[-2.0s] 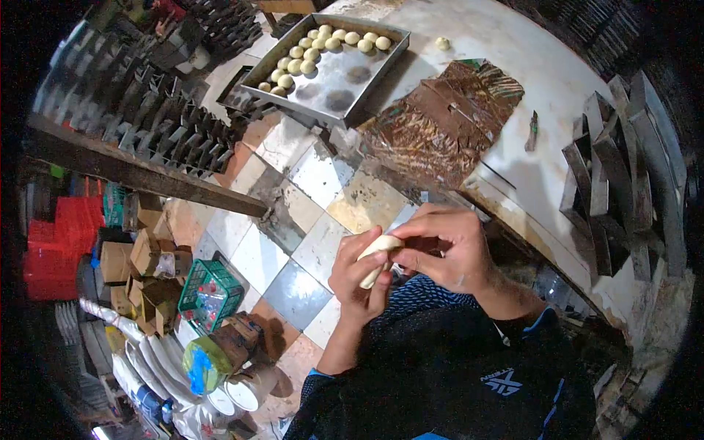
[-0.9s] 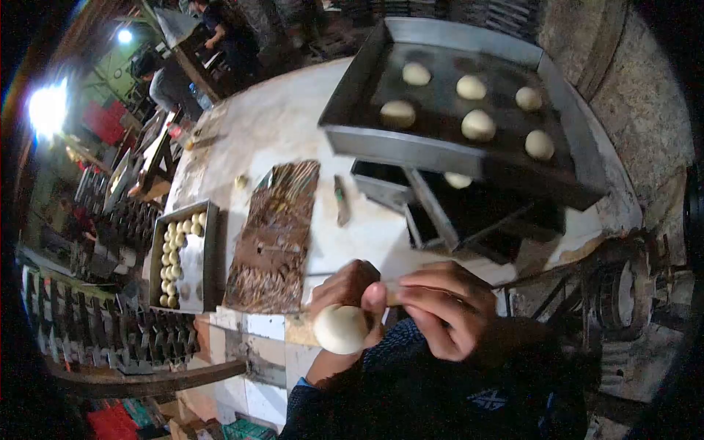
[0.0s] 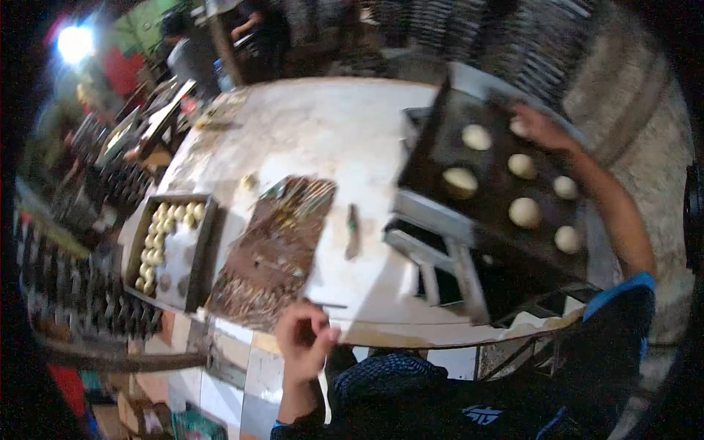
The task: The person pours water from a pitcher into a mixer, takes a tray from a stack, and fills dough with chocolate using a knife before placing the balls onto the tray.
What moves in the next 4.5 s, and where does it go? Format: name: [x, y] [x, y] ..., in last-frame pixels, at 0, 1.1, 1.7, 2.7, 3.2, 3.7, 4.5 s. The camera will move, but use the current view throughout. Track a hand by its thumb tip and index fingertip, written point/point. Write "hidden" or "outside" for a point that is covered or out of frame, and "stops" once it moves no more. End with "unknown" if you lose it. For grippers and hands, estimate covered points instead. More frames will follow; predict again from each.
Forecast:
pale dough ball: [156, 256] [259, 279] [313, 352] [224, 345] [257, 304] [234, 311] [213, 421]
thin chocolate spreading knife: [330, 305] [330, 305] [330, 305] [310, 300] [288, 297] [301, 302] [319, 309]
left hand: [340, 322]/[326, 311] [263, 292]/[246, 265] [314, 356]/[298, 315] [211, 346]/[222, 329] [239, 300]/[250, 292] [215, 312]/[225, 296] [218, 426]/[195, 419]
right hand: [517, 119]/[514, 103] [299, 301]/[302, 287] [301, 337]/[310, 322] [322, 308]/[308, 294] [294, 298]/[289, 295] [263, 315]/[263, 302] [207, 438]/[200, 426]

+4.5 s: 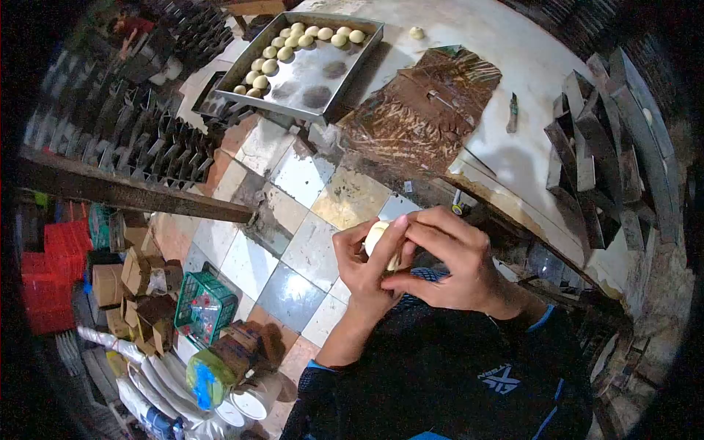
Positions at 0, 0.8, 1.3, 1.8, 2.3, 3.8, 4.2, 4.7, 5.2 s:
pale dough ball: [382, 242] [645, 210] hidden [657, 136] stops
pale dough ball: [339, 40] [339, 40] [339, 40] [339, 40] [339, 40] [388, 216] [387, 202] [371, 178] [406, 168]
thin chocolate spreading knife: [481, 163] [481, 163] [481, 163] [481, 163] [481, 163] [481, 163] [469, 152] [470, 142] [462, 140]
left hand: [409, 244]/[393, 220] [651, 238]/[653, 200] [674, 215]/[675, 196] [615, 129]/[602, 114] [340, 39]/[328, 49] [403, 193]/[419, 192] [388, 156]/[408, 155] [400, 112]/[404, 114] [422, 117]/[431, 120]
right hand: [399, 261]/[407, 232] [637, 227]/[649, 213] unknown

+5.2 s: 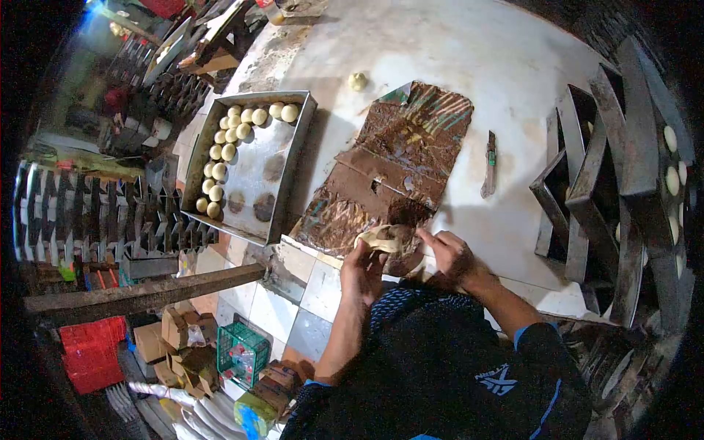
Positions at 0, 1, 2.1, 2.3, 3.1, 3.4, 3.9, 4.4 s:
pale dough ball: [382, 239] [325, 344] [496, 287] hidden hidden hidden hidden hidden
thin chocolate spreading knife: [418, 234] [443, 251] stops
left hand: [357, 237]/[373, 229] [286, 404]/[269, 396] [609, 333]/[596, 336] [636, 331]/[647, 311] [344, 291]/[339, 291] [315, 332]/[309, 318] [166, 316]/[156, 319] [156, 314]/[161, 308]
right hand: [437, 246]/[422, 232] [271, 415]/[264, 406] [601, 371]/[616, 366] [637, 349]/[649, 342] unknown

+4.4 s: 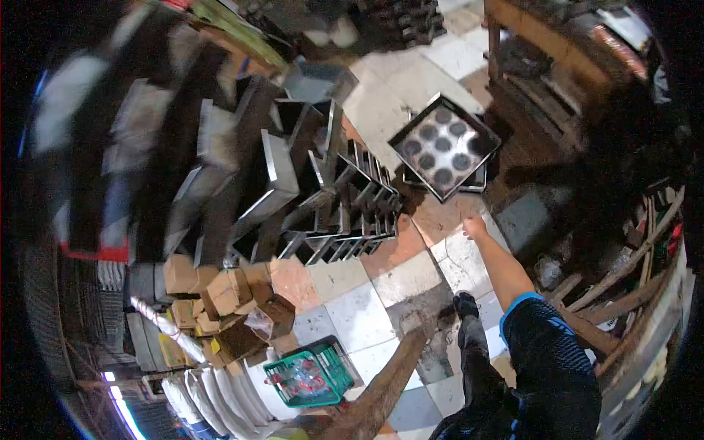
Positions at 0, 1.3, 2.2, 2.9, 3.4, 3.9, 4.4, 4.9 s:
metal baking tray with dark round marks: [443, 146] [625, 335] hidden hidden hidden hidden hidden hidden
left hand: [293, 435]/[300, 420] [316, 406]/[324, 399] outside [626, 412]/[626, 402] unknown
right hand: [459, 219]/[460, 219] outside unknown

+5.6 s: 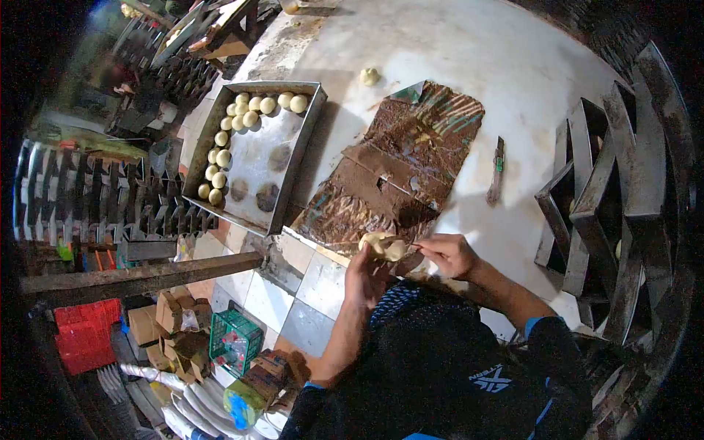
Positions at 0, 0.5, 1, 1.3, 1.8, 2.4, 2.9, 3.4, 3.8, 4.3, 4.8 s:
pale dough ball: [384, 246] [351, 266] [259, 416] [266, 427] outside hidden hidden hidden hidden hidden hidden
pale dough ball: [250, 119] [250, 119] [250, 119] [250, 119] [250, 119] [250, 119] [250, 119] [250, 119] [256, 127] [449, 317] [329, 361]
thin chocolate spreading knife: [416, 246] [445, 253] stops
left hand: [362, 240]/[378, 232] [343, 263]/[342, 237] [277, 410]/[272, 385] [307, 406]/[273, 401] outside/[375, 428] [619, 386]/[624, 380] [584, 422]/[591, 413] [253, 127]/[248, 135] [262, 124]/[256, 126] [455, 311]/[450, 278] [327, 355]/[342, 342]
right hand: [427, 248]/[418, 240] [368, 275]/[379, 256] [280, 405]/[276, 395] [288, 424]/[281, 419] outside unknown

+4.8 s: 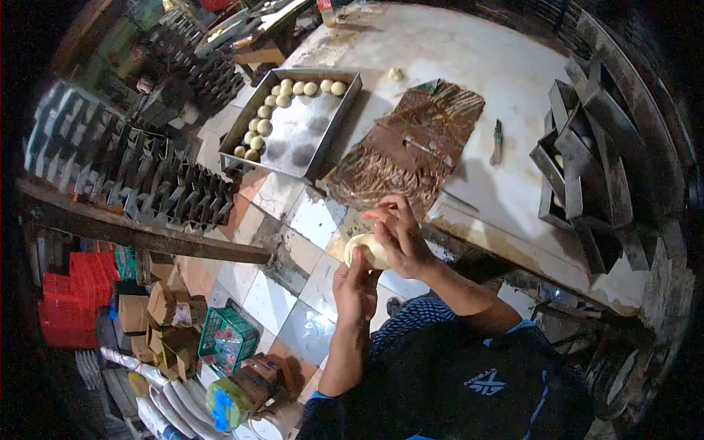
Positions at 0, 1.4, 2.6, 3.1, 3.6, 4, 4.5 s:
pale dough ball: [366, 251] [406, 178] [322, 314] [581, 273] hidden hidden hidden
thin chocolate spreading knife: [461, 201] [440, 180] [458, 202] stops
left hand: [363, 249]/[378, 241] [388, 174]/[399, 173] [358, 314]/[331, 284] [585, 316]/[563, 218] [661, 264]/[664, 256] [652, 234]/[654, 214] [334, 93]/[328, 101]
right hand: [378, 224]/[377, 216] [455, 193]/[442, 177] [340, 330]/[342, 313] [569, 306]/[588, 287] [661, 275]/[671, 257] [683, 161]/[675, 154] unknown

